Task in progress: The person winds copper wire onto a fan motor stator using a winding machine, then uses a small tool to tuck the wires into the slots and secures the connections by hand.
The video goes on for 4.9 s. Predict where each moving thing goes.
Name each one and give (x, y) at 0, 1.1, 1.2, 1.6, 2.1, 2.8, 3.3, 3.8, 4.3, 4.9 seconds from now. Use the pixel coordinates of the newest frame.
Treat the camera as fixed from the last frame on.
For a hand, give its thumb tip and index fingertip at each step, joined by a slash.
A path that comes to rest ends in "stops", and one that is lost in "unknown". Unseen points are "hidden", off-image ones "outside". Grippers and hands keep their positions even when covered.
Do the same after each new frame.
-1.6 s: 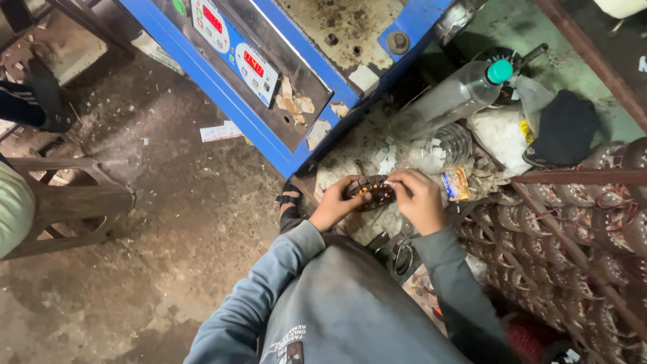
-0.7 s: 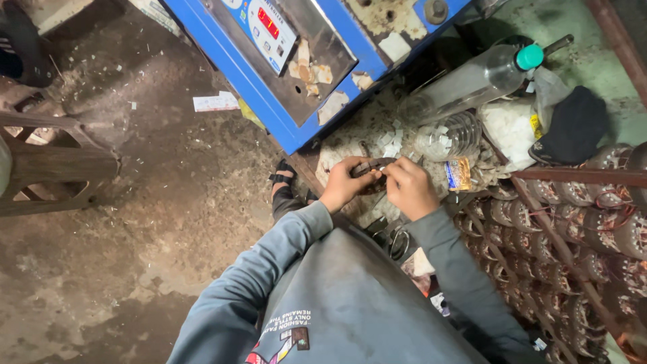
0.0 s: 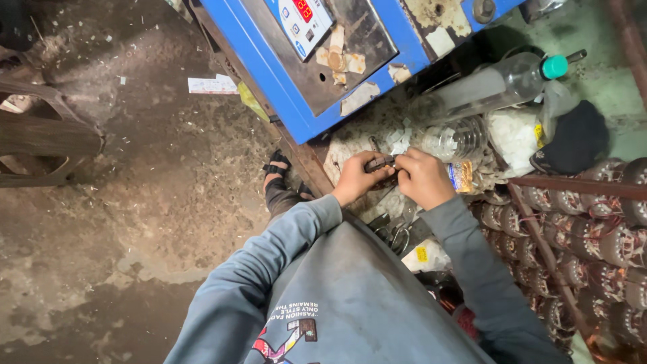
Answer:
copper-wound stator with shaft: (381, 168) (390, 169) (390, 169) (388, 170) (381, 175) (388, 172) (382, 165) (373, 166) (368, 163) (368, 160)
small white insulation piece: hidden hidden hidden hidden (397, 144) (405, 165) (398, 166) (389, 161) (381, 163) (378, 158)
left hand: (392, 172)/(387, 161) (387, 171)/(384, 157) (388, 168)/(385, 157) (390, 167)/(382, 155) (383, 178)/(378, 157) (373, 176)/(376, 161) (378, 169)/(381, 142) (361, 166)/(365, 154) (353, 169)/(364, 157) (354, 171)/(365, 157)
right hand: (404, 169)/(398, 165) (390, 170)/(394, 155) (390, 167)/(394, 155) (410, 142)/(413, 133) (395, 147)/(398, 138) (406, 169)/(409, 164) (401, 170)/(406, 167) (396, 167)/(396, 164) (390, 165)/(388, 165) (385, 162)/(383, 161)

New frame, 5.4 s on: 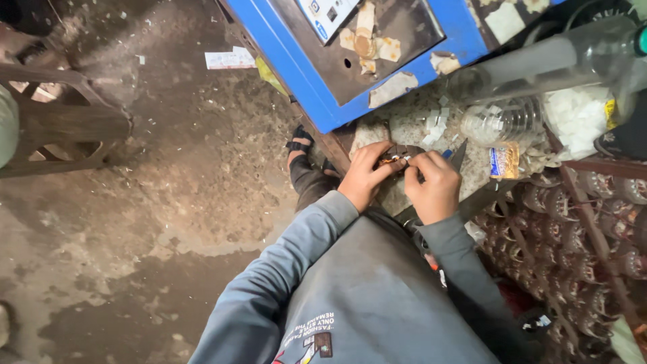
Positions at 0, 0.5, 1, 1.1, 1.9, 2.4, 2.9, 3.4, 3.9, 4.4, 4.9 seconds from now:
copper-wound stator with shaft: (397, 158) (398, 157) (410, 162) (414, 164) (411, 165) (407, 160) (403, 155) (411, 162) (412, 171) (414, 171) (417, 178)
small white insulation piece: (406, 158) (407, 156) (412, 158) (416, 159) (420, 161) (415, 160) (407, 158) (421, 164) (416, 165) hidden hidden
left hand: (387, 176)/(401, 162) (386, 172)/(397, 153) (386, 170)/(403, 152) (386, 172)/(406, 155) (413, 166)/(409, 147) (412, 167)/(409, 148) (409, 166)/(407, 147) (415, 177)/(410, 147) (415, 176)/(407, 154) (412, 165)/(404, 152) (400, 166)/(397, 148)
right hand: (413, 164)/(411, 162) (415, 161)/(415, 159) (419, 161)/(419, 158) (423, 161)/(423, 158) (427, 165)/(429, 163) (424, 165)/(423, 163) (421, 162)/(418, 161) (428, 170)/(429, 161) (429, 165)/(430, 157) (414, 157)/(411, 153) (405, 167)/(408, 157)

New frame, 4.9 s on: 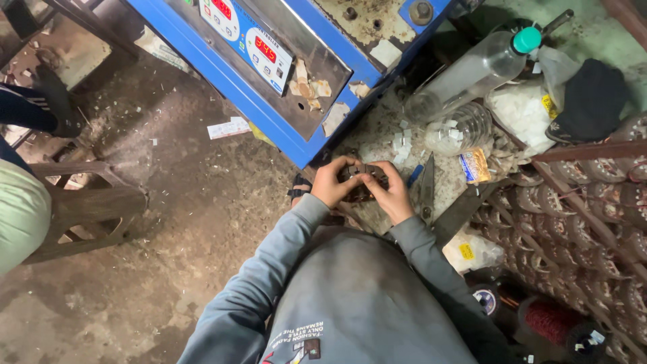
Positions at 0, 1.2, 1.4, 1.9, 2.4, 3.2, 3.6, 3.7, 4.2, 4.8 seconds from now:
copper-wound stator with shaft: (362, 182) (376, 214) (377, 213) (380, 204) (377, 191) (366, 189) stops
red-handled metal lever: hidden hidden hidden hidden outside outside outside outside (425, 110) (465, 68)
left hand: (361, 178)/(356, 163) (364, 223)/(368, 204) (366, 223)/(369, 202) (376, 212)/(374, 190) (371, 192)/(364, 171) outside unknown
right hand: (364, 177)/(367, 169) (363, 228)/(378, 199) (365, 228)/(379, 200) (373, 215)/(386, 192) (385, 183)/(392, 172) (426, 79)/(428, 85) outside outside (308, 167)/(315, 151) (438, 73)/(411, 84)

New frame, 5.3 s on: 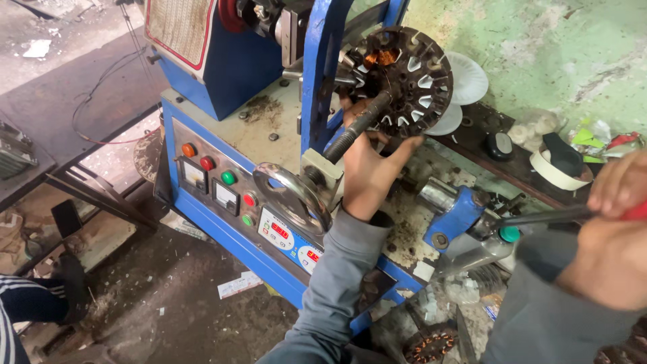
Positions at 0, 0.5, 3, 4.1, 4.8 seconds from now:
copper-wound stator with shaft: (432, 344) (432, 344) (432, 344) outside outside
blue-handled screwdriver: hidden hidden hidden (469, 326) outside
red-handled metal lever: (571, 213) (568, 136) hidden hidden hidden
left hand: (417, 140)/(372, 97) (421, 135)/(377, 97) outside outside outside
right hand: outside/(610, 201) (646, 37)/(609, 64) (575, 266)/(566, 261) (462, 316)/(464, 316) outside

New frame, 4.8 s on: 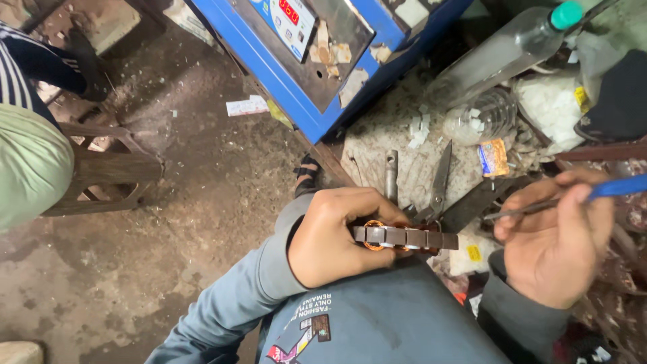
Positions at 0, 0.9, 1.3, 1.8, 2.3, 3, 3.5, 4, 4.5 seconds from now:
copper-wound stator with shaft: (402, 238) (393, 275) (385, 272) (390, 266) (399, 263) stops
blue-handled screwdriver: (591, 192) (518, 305) (466, 335) (496, 285) (553, 319) (534, 304) (512, 340) (528, 304) (532, 301)
left hand: (398, 252)/(399, 230) (382, 290)/(400, 263) (388, 288)/(399, 261) (377, 286)/(389, 262) (382, 289)/(392, 259) (381, 287)/(393, 261) (377, 291)/(394, 263) (382, 290)/(396, 262) (386, 286)/(394, 258)
right hand: (586, 190)/(563, 190) (456, 317)/(473, 276) (404, 302)/(438, 283) (434, 267)/(450, 266) (498, 286)/(504, 278) (482, 287)/(531, 268) (454, 279)/(450, 283) (464, 291)/(509, 266) (474, 300)/(521, 268)

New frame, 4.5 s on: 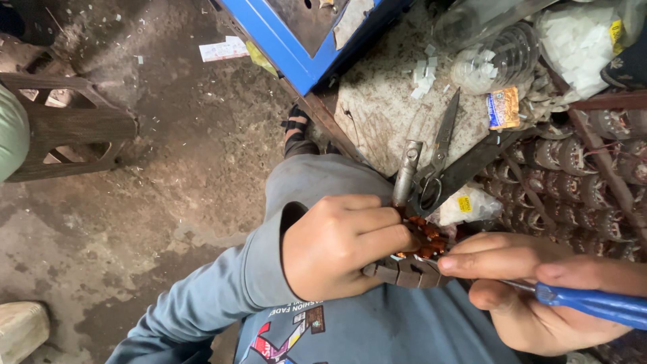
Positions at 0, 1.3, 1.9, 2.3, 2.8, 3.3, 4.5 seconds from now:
copper-wound stator with shaft: (412, 258) (408, 255) (407, 234) (403, 218) (406, 167) (380, 121) (378, 121)
blue-handled screwdriver: (556, 295) (528, 284) (608, 242) (566, 261) (526, 148) (438, 93) (458, 103)
left hand: (391, 273)/(401, 246) (388, 272)/(400, 241) (387, 246)/(399, 220) (390, 228)/(395, 207) (409, 178)/(401, 154) (379, 125)/(374, 107) (380, 125)/(381, 106)
right hand: (487, 289)/(547, 260) (463, 276)/(483, 243) (592, 253)/(644, 224) (516, 245)/(615, 221) (476, 153)/(545, 125) (423, 95)/(447, 82) (458, 94)/(475, 77)

